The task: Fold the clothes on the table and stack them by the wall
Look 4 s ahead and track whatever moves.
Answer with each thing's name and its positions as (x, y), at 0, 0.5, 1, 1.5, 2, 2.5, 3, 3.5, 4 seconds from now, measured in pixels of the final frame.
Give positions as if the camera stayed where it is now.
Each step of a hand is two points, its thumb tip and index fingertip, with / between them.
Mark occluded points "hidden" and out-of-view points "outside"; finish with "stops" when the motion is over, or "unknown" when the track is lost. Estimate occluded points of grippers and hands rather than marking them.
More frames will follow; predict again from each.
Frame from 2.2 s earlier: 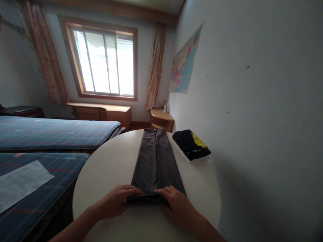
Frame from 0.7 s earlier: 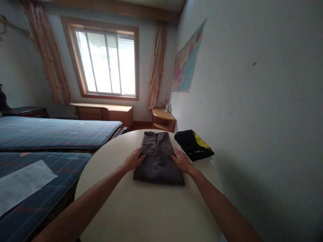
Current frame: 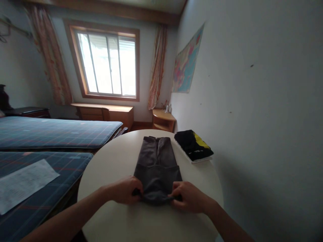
dark gray trousers: (157, 170) (157, 191) (156, 189) (157, 180) (158, 163) (157, 173) (157, 174) (157, 170) (156, 166)
left hand: (137, 199)/(141, 200) (145, 198)/(150, 191) (141, 192)/(144, 186) (145, 172)/(147, 172) (150, 131)/(151, 130) (150, 146)/(150, 142) (149, 145)/(149, 144) (149, 140)/(150, 140) (149, 139)/(151, 139)
right hand: (173, 203)/(170, 202) (170, 212)/(168, 210) (170, 193)/(172, 186) (171, 172)/(169, 172) (169, 132)/(168, 132) (164, 145)/(163, 145) (165, 143)/(167, 145) (164, 140)/(168, 141) (153, 165)/(150, 159)

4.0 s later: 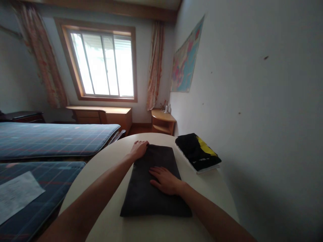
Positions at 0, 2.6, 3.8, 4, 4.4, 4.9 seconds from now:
dark gray trousers: (155, 180) (156, 179) (156, 197) stops
right hand: (151, 180)/(148, 172) (170, 151)/(172, 147) (169, 185)/(172, 186) (154, 177)/(155, 167) (153, 189)/(160, 171) (150, 203)/(155, 175)

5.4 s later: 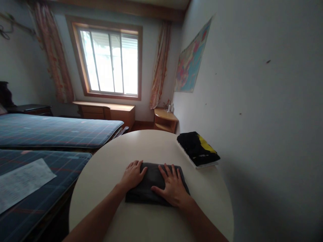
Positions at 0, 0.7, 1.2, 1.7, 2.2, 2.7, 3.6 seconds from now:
dark gray trousers: (156, 184) (161, 185) (181, 156) (197, 142) (198, 144) stops
left hand: (145, 168)/(143, 161) (143, 164)/(145, 156) (148, 168)/(146, 161) (148, 170)/(146, 162) (149, 172)/(149, 163) (151, 173)/(151, 164) (154, 177)/(154, 165)
right hand: (153, 188)/(160, 166) (157, 169)/(159, 166) (174, 142)/(178, 139) (196, 132)/(202, 130) (189, 135)/(197, 135) (186, 137)/(189, 135) (164, 177)/(168, 165)

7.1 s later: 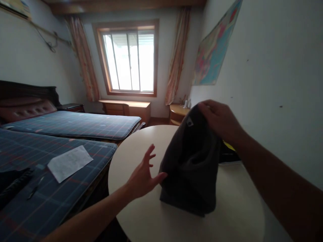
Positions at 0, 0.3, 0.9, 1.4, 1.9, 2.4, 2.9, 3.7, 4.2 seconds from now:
dark gray trousers: (193, 163) (192, 169) (178, 179) (189, 171) (176, 182) (178, 122) (178, 142) (158, 171) (156, 172)
black T-shirt with yellow print: (229, 151) (229, 151) (229, 151) (229, 151) (229, 151) (229, 151) (229, 151) (221, 142) (222, 140)
left hand: (163, 173)/(152, 146) (163, 144)/(166, 143) (161, 177)/(164, 157) (160, 144)/(158, 148) (163, 164)/(163, 165) (132, 96)/(134, 101) (165, 104)/(167, 106) (175, 168)/(179, 161) (175, 164)/(178, 159)
right hand: (198, 104)/(193, 109) (204, 136)/(203, 130) (198, 185)/(193, 182) (237, 155)/(228, 147) (204, 178)/(198, 173) (278, 82)/(281, 77) (211, 73)/(211, 62) (211, 143)/(217, 142) (235, 124)/(233, 122)

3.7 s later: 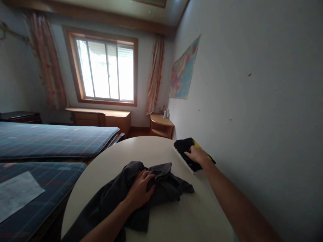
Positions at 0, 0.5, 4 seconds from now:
dark gray trousers: (134, 192) (93, 240) (93, 240)
black T-shirt with yellow print: (193, 151) (193, 150) (141, 184)
left hand: (153, 185)/(156, 176) (152, 181)/(155, 174) (142, 199)/(142, 169)
right hand: (186, 153)/(190, 151) (201, 135)/(200, 133) (186, 156)/(191, 150)

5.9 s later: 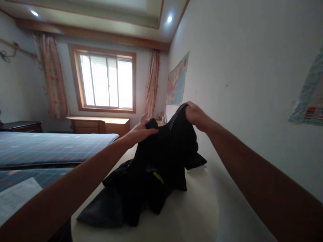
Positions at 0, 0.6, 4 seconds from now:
plain black garment: (169, 145) (153, 122) (133, 172)
plain black garment: (197, 161) (197, 161) (142, 100)
left hand: (158, 130)/(152, 116) (138, 91)/(140, 90) (122, 77)/(113, 66)

